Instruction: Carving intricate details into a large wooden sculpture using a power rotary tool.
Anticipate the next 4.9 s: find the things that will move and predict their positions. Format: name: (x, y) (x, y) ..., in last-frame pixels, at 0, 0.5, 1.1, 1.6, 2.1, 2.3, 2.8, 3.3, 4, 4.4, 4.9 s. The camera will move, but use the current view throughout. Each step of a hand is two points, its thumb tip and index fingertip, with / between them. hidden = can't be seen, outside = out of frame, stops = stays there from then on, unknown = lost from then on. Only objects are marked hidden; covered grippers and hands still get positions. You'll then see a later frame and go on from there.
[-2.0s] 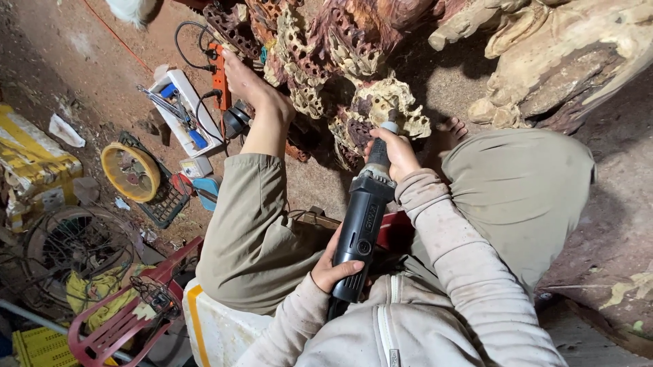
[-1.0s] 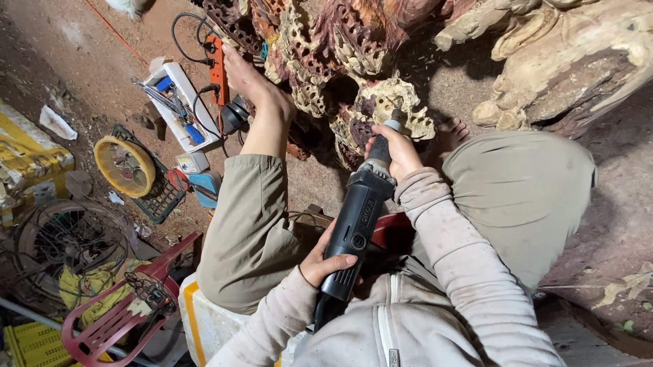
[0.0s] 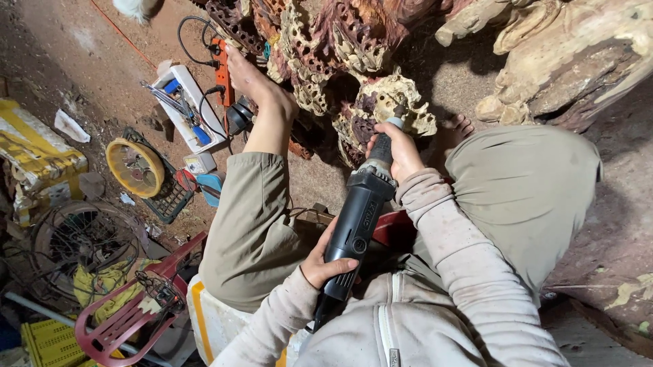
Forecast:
black rotary grinder: (364, 206) (366, 205) (366, 205) (366, 206) (369, 208) (369, 210) (365, 211) (362, 211) (357, 212) (353, 209) (348, 197)
left hand: (356, 261)/(340, 214) (359, 259)/(342, 210) (360, 259)/(342, 212) (363, 262)/(344, 213) (365, 264)/(347, 214) (366, 264)/(347, 214) (368, 269)/(348, 220) (355, 266)/(338, 217) (351, 271)/(335, 222) (349, 266)/(330, 215) (338, 248)/(316, 201)
right hand: (377, 124)/(378, 133) (381, 123)/(381, 132) (375, 124)/(375, 135) (376, 124)/(375, 133) (382, 132)/(383, 138) (383, 131)/(383, 137) (372, 134)/(374, 142) (372, 131)/(375, 137) (367, 137)/(373, 140) (368, 133)/(372, 138) (371, 126)/(371, 134)

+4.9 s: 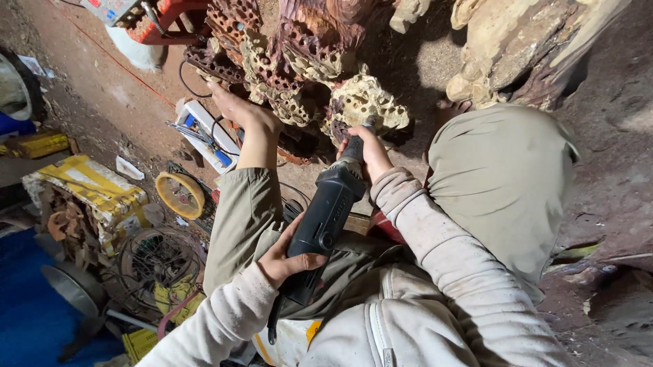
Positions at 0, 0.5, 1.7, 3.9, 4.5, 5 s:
black rotary grinder: (333, 204) (330, 203) (325, 269) (422, 286) (560, 201) (324, 147)
left hand: (322, 257)/(303, 212) (327, 263)/(307, 212) (339, 341)/(307, 289) unknown
right hand: (346, 129)/(351, 136) (347, 127)/(350, 134) (313, 209)/(313, 213) (435, 176)/(446, 164) (586, 79)/(596, 41) outside

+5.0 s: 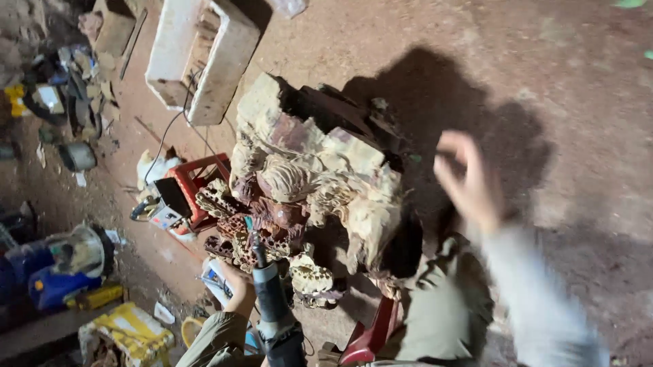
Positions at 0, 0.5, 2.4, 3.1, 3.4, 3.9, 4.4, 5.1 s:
black rotary grinder: (278, 326) (251, 327) outside outside outside outside (286, 366) (283, 358)
large carved wooden sculpture: (301, 194) (320, 204) (301, 234) (294, 254) stops
left hand: (269, 356)/(266, 336) (236, 261)/(239, 254) outside outside outside outside outside outside/(276, 359)
right hand: (427, 164)/(428, 145) (384, 113)/(381, 105) (302, 190)/(309, 186) (283, 345)/(286, 340) (291, 332)/(293, 330) (303, 314)/(305, 313) (304, 305)/(306, 312) (306, 300)/(308, 307)

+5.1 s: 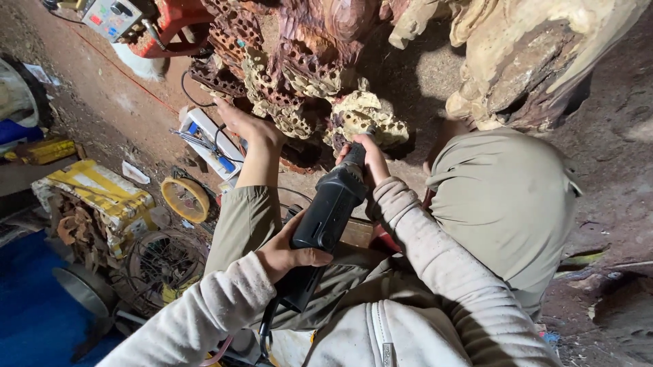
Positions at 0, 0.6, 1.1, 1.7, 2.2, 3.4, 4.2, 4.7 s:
black rotary grinder: (331, 207) (323, 215) (323, 220) (322, 216) (322, 217) (323, 224) (323, 218) (325, 217)
left hand: (346, 266)/(324, 208) (310, 279)/(304, 222) (304, 287)/(302, 231) (305, 278)/(302, 225) (303, 283)/(300, 228) (311, 300)/(303, 241) (317, 289)/(304, 230) (318, 287)/(306, 227)
right hand: (352, 134)/(353, 144) (344, 143)/(341, 151) (340, 146)/(337, 155) (340, 141)/(336, 148) (340, 145)/(336, 149) (329, 149)/(330, 141) (335, 138)/(329, 135) (337, 136)/(331, 137)

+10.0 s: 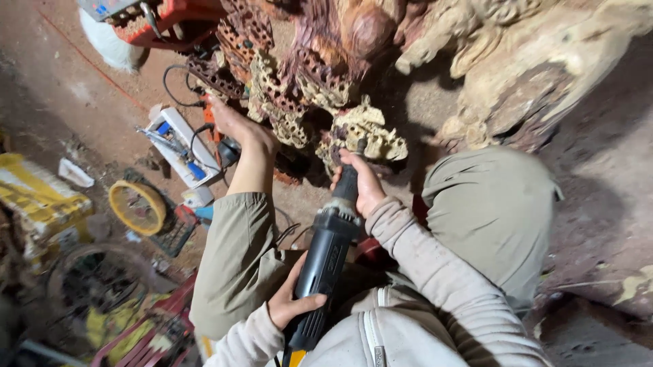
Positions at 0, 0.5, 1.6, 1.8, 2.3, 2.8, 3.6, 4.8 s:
black rotary grinder: (331, 240) (316, 248) hidden hidden (223, 217) (180, 301) (170, 315) (178, 312)
small pale wood fragment: hidden hidden outside outside (445, 14) (381, 91) (393, 102) (388, 104)
left hand: (321, 305)/(312, 253) (327, 290)/(326, 254) (208, 111)/(202, 101) (207, 110)/(212, 109) (204, 273)/(195, 272) outside/(179, 365) outside/(212, 332) outside/(223, 323)
right hand: (344, 160)/(339, 150) (305, 174)/(292, 139) outside outside (463, 25)/(452, 12) (383, 102)/(385, 84) (386, 111)/(389, 96) (379, 117)/(382, 100)

